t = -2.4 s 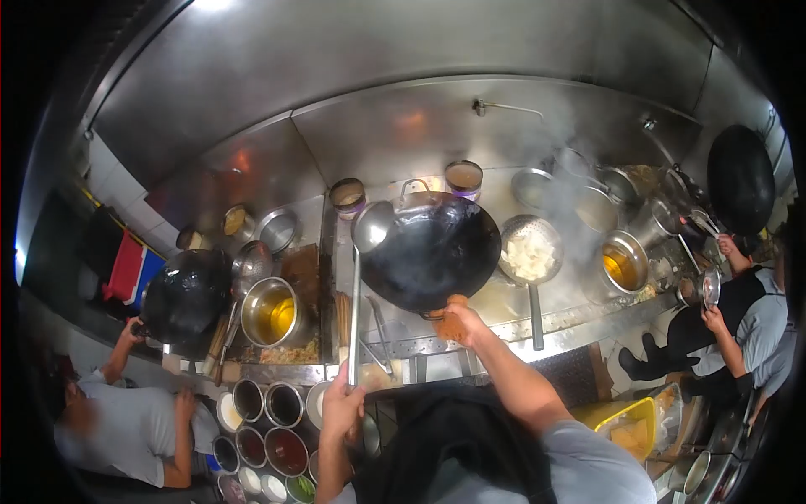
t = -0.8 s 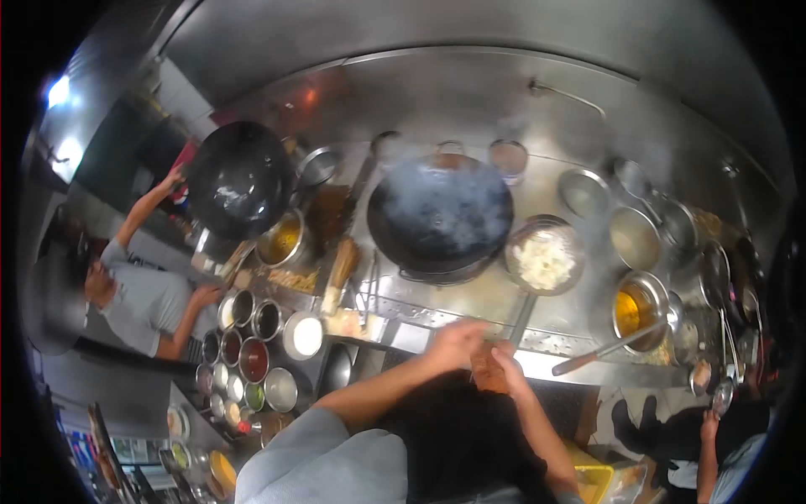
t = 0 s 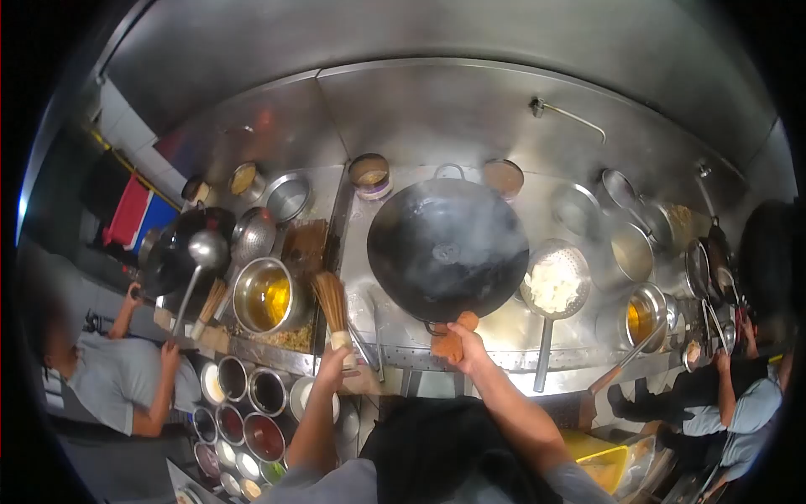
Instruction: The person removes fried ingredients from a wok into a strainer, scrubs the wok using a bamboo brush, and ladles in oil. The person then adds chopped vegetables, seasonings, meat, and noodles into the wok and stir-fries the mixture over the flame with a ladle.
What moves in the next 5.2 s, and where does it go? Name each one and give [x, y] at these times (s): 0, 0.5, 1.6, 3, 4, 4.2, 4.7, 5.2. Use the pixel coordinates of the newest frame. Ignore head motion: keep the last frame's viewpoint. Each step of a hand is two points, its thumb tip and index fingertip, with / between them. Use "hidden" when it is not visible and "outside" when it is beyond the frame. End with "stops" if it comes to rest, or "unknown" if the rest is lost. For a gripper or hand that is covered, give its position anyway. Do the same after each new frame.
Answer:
orange cloth: [452, 339] [453, 343] [459, 343] [463, 340] [483, 381] [491, 387] [491, 380] [491, 380]
bamboo wok brush: [334, 315] [426, 209] [399, 174] [492, 262] [344, 327] [341, 330] stops
left hand: [349, 343]/[344, 334] [433, 242]/[423, 211] [408, 208]/[395, 191] [471, 292]/[473, 262] [364, 367]/[342, 347] [360, 363]/[344, 342] [614, 378]/[619, 355] [611, 384]/[619, 364]
right hand: [453, 319]/[444, 323] [454, 329]/[447, 326] [457, 326]/[451, 325] [458, 324]/[450, 324] [484, 383]/[500, 367] [519, 386]/[536, 374] [558, 374]/[560, 365] [534, 477]/[539, 470]

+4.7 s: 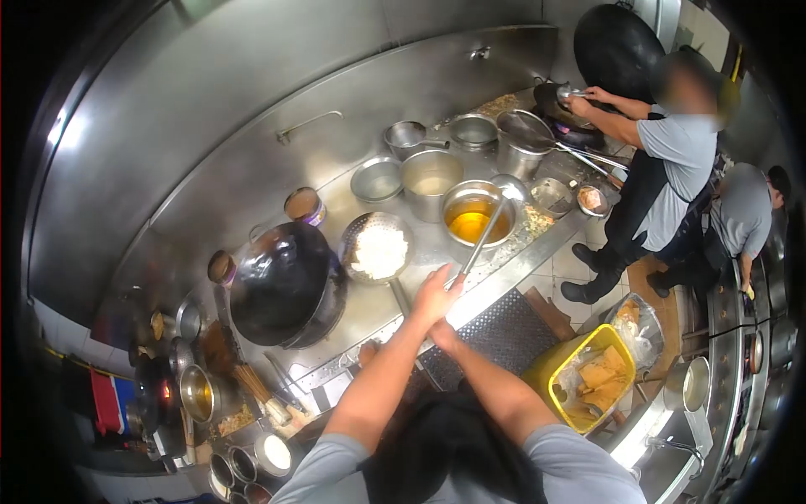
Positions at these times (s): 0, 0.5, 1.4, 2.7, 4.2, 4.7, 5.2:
long steel ladle: [481, 242] [482, 236] [449, 256] [264, 317] [249, 342] [260, 329] [268, 342]
left hand: [455, 286]/[446, 264] [462, 293]/[459, 270] [432, 280]/[443, 280] [266, 340]/[265, 340] [266, 396]/[257, 382] [272, 354]/[270, 350] [268, 372]/[269, 365]
right hand: [421, 318]/[428, 310] [530, 414]/[529, 405] [511, 407]/[514, 409] [465, 414]/[465, 412] [470, 412]/[472, 412] [474, 405]/[477, 404] [470, 411]/[475, 410]

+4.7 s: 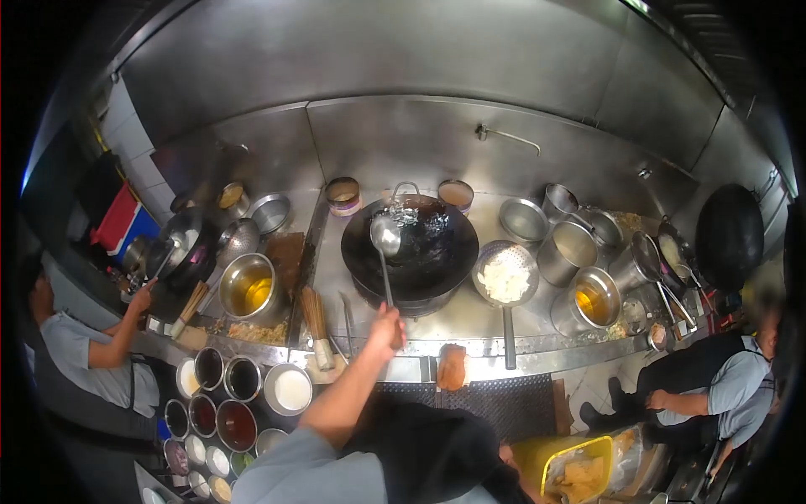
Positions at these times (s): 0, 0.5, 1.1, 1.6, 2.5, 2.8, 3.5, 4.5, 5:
long steel ladle: [385, 275] [392, 293] [386, 289] [389, 284] [396, 275] [389, 288] [389, 277] [574, 306] [568, 294]
orange cloth: [451, 367] [451, 367] [451, 367] [451, 367] [466, 392] [494, 401] [488, 410] [530, 432] [524, 437]
left hand: [397, 306]/[384, 300] [387, 321]/[379, 313] [372, 322]/[372, 310] [369, 311]/[372, 304] [375, 308]/[375, 300] [385, 326]/[378, 314] [370, 317]/[374, 309] [552, 322]/[557, 321] [536, 345]/[536, 317]
right hand: [485, 445]/[485, 445] [486, 448]/[488, 449] [485, 448]/[486, 446] [485, 419]/[483, 418] [476, 379]/[461, 377] [516, 394]/[492, 382] [499, 402]/[479, 398] [542, 423]/[528, 420] [529, 431]/[518, 431]

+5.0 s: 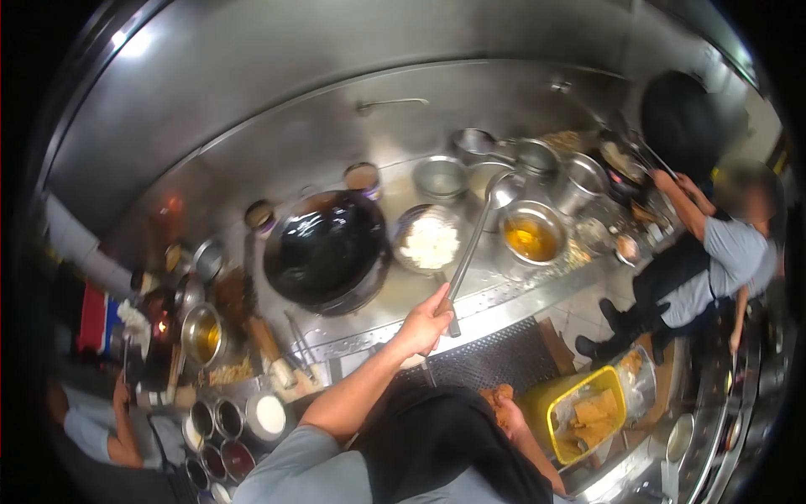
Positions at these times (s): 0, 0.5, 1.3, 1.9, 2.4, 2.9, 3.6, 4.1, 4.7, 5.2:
long steel ladle: [472, 247] [292, 282] [347, 291] [487, 256] [360, 251] [303, 284] [396, 267] [494, 256] [302, 287] [311, 302]
orange cloth: [497, 401] [483, 389] [485, 393] [502, 402] [497, 392] [483, 386] [499, 391] [512, 389] [442, 373] [398, 353]
left hand: [450, 313]/[444, 282] [296, 317]/[287, 303] [314, 346]/[321, 344] [471, 294]/[467, 278] [352, 317]/[343, 293] [303, 323]/[299, 311] [369, 318]/[372, 318] [477, 318]/[469, 288] [301, 340]/[293, 321] [292, 340]/[296, 341]
right hand: [500, 394]/[489, 396] [480, 387]/[471, 390] [485, 392]/[476, 397] [503, 398]/[492, 401] [492, 393]/[482, 396] [478, 387]/[467, 391] [501, 389]/[490, 391] [514, 389]/[502, 392] [441, 369]/[437, 365] [392, 350]/[399, 329]

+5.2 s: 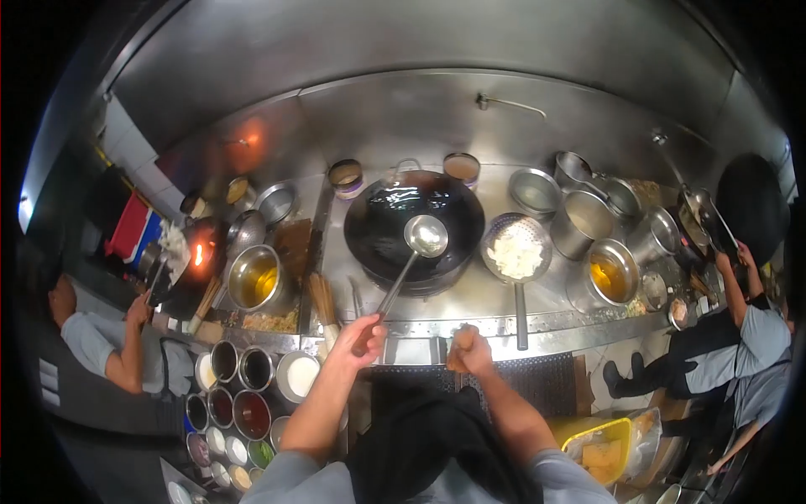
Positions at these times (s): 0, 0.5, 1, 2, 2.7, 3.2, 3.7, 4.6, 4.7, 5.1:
long steel ladle: [401, 278] [538, 276] [494, 264] [388, 285] stops
handful of sliced red onion: hidden hidden hidden hidden hidden [211, 444] [202, 449] [191, 456] [181, 465] outside
left hand: [375, 313]/[379, 314] [512, 328]/[516, 316] [482, 336]/[470, 307] [212, 433]/[206, 427] [206, 437]/[200, 439] [206, 443]/[203, 443] [194, 447]/[195, 446] [187, 460]/[184, 454] [177, 464]/[175, 461] outside
right hand: [457, 346]/[468, 327] [513, 388]/[524, 372] [539, 414]/[545, 405] unknown

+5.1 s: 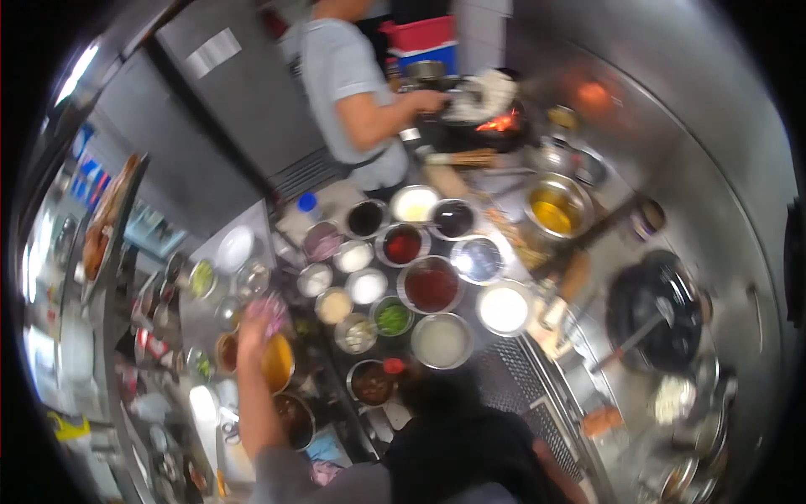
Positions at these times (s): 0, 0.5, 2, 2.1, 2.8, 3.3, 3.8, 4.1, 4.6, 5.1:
long steel ladle: [636, 336] [636, 336] [652, 341] [650, 342] [652, 311] [647, 327] [667, 335] [649, 338] [640, 318] [646, 306]
handful of sliced red onion: [271, 314] [543, 394] [668, 327] [668, 327] [668, 327] [668, 327] hidden hidden hidden hidden
small steel bowl: hidden hidden outside outside outside [719, 362] [739, 312] [746, 378] outside hidden
chopped beige ingredients: hidden hidden outside outside outside [701, 355] [665, 325] [665, 325] [665, 325] [671, 330]
left hand: [271, 305]/[271, 296] [565, 401]/[569, 385] [635, 354]/[642, 348] [623, 360]/[637, 351] [619, 320]/[629, 305] [604, 362]/[615, 341] [621, 387]/[632, 363] [595, 373]/[607, 353] [609, 330]/[616, 314] [611, 325]/[617, 309]

